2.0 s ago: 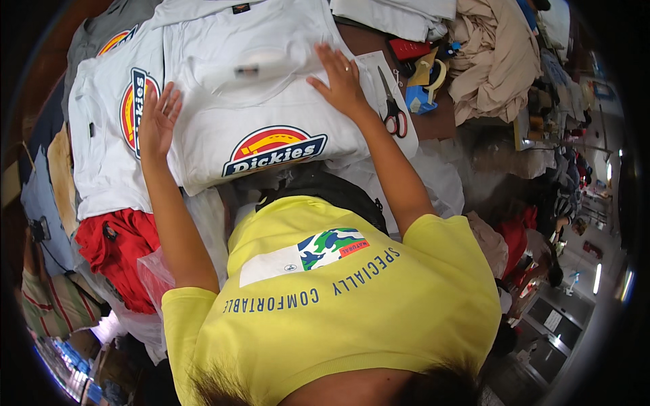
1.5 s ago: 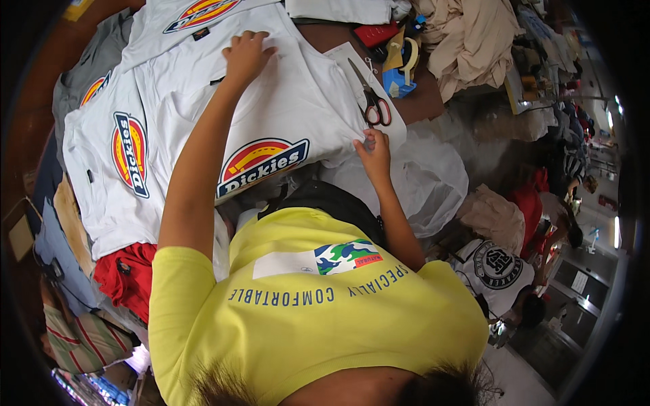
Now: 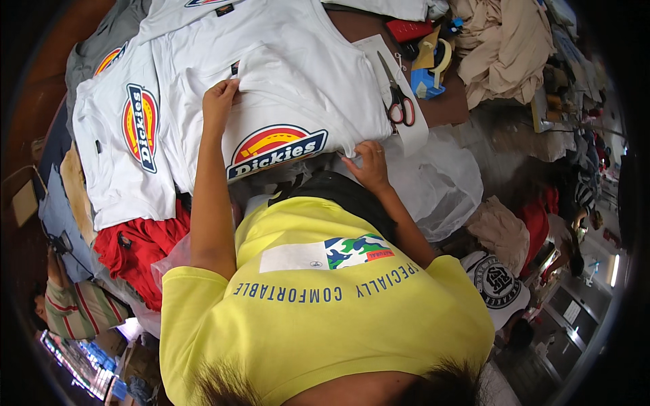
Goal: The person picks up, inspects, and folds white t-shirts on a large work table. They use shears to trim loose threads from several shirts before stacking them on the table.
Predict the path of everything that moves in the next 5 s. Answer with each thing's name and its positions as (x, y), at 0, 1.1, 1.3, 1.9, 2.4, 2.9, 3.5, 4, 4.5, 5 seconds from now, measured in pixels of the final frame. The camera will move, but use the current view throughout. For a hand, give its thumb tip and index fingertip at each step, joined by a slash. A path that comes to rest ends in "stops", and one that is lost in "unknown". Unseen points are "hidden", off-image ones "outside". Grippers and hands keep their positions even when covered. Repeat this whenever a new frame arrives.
white Dickies tank top with bright logo and red hem tag: (279, 124) (265, 96) (257, 106) (249, 123) (285, 121) (287, 122) (256, 120) (271, 108) (256, 127) (265, 108)
left hand: (237, 79)/(241, 86) (347, 2)/(336, 4) (345, 31)/(343, 18) (222, 189)/(215, 188) (262, 199)/(262, 187) (261, 201)/(262, 189) (207, 195)/(199, 199) (171, 111)/(167, 105) (140, 112)/(135, 112) (169, 56)/(156, 68)
right hand: (347, 160)/(357, 149) (401, 131)/(409, 119) (411, 112)/(414, 102) (194, 59)/(187, 60) (291, 48)/(287, 46) (296, 51)/(288, 48) (211, 48)/(207, 34) (315, 20)/(315, 11) (367, 38)/(371, 31) (302, 7)/(304, 3)

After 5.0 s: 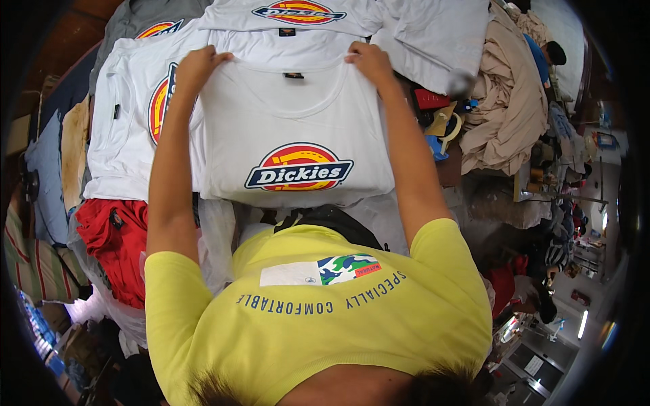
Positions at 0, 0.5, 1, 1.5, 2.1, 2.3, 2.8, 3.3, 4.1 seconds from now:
left hand: (229, 56)/(210, 61) (266, 145)/(258, 121) (240, 77)/(234, 61) (241, 59)/(231, 59) (234, 59)/(224, 61) (231, 57)/(223, 60) (236, 59)/(227, 61) (272, 103)/(275, 85) (306, 165)/(309, 140)
right hand: (353, 58)/(355, 55) (328, 142)/(333, 118) (338, 83)/(345, 65) (340, 58)/(349, 62) (341, 63)/(347, 59) (341, 62)/(347, 59) (339, 65)/(346, 61) (342, 55)/(347, 58) (358, 62)/(362, 53)

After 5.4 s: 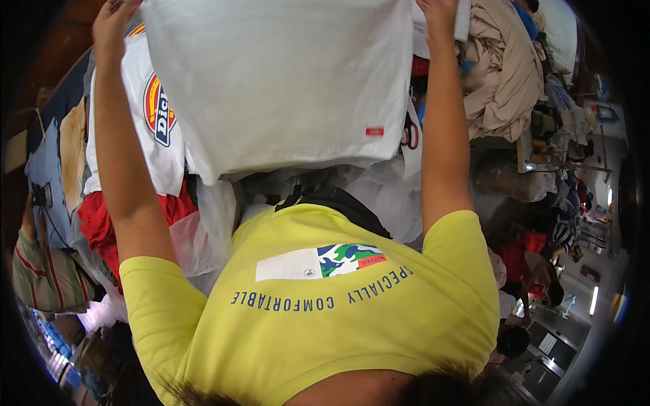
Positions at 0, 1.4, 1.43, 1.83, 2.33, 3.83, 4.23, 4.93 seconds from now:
white Dickies tank top with bright logo and red hem tag: (284, 86) (274, 61) (275, 61) (274, 67) (273, 59) stops
left hand: outside (191, 129)/(190, 126) (190, 131)/(189, 127) (183, 135)/(183, 124) (186, 139)/(181, 115) stops
right hand: (427, 0)/outside (373, 86)/(372, 90) (373, 86)/(372, 90) (371, 86)/(371, 90) (375, 84)/(373, 88) (374, 92)/(380, 89) (375, 97)/(370, 90) (382, 103)/(377, 98)

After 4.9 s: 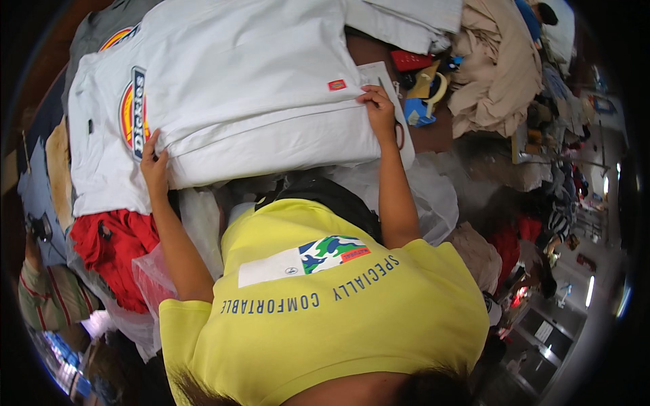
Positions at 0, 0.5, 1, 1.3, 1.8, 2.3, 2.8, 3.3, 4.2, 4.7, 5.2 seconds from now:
white Dickies tank top with bright logo and red hem tag: (249, 59) (245, 61) (258, 106) (262, 94) (222, 127) (93, 6) (101, 40) stops
white tank top with faint show-through logo: (269, 137) (269, 137) (269, 137) (269, 137) (269, 137) (269, 137) (269, 137) (269, 95) (241, 91) (255, 86) (257, 86)
left hand: (165, 151)/(157, 131) (155, 157)/(148, 142) (179, 216)/(180, 204) (163, 123)/(154, 126) (66, 195)/(55, 175) unknown
right hand: (367, 101)/(361, 95) (373, 96)/(369, 85) (372, 170)/(372, 166) (352, 79)/(360, 76) (442, 71)/(437, 35) unknown

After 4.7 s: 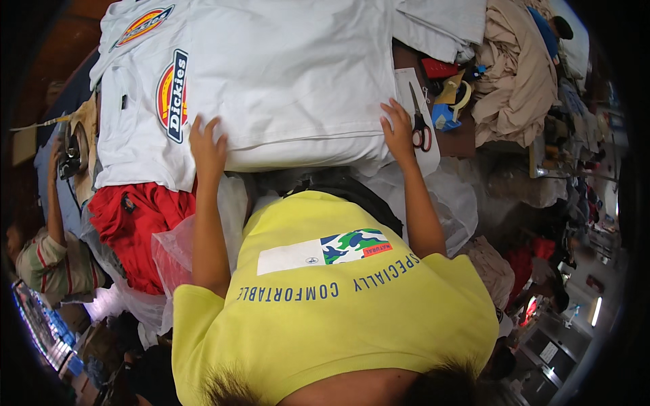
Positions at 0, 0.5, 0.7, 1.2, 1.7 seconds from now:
white tank top with faint show-through logo: (292, 81) (301, 83) (300, 67) (297, 63) (295, 63)
left hand: (221, 134)/(215, 117) (193, 148)/(193, 137) (185, 125)/(182, 122) (306, 132)/(303, 106) (234, 136)/(217, 117)
right hand: (384, 118)/(385, 103) (400, 125)/(399, 114) (399, 104)/(400, 97) (332, 123)/(334, 100) (370, 128)/(379, 108)

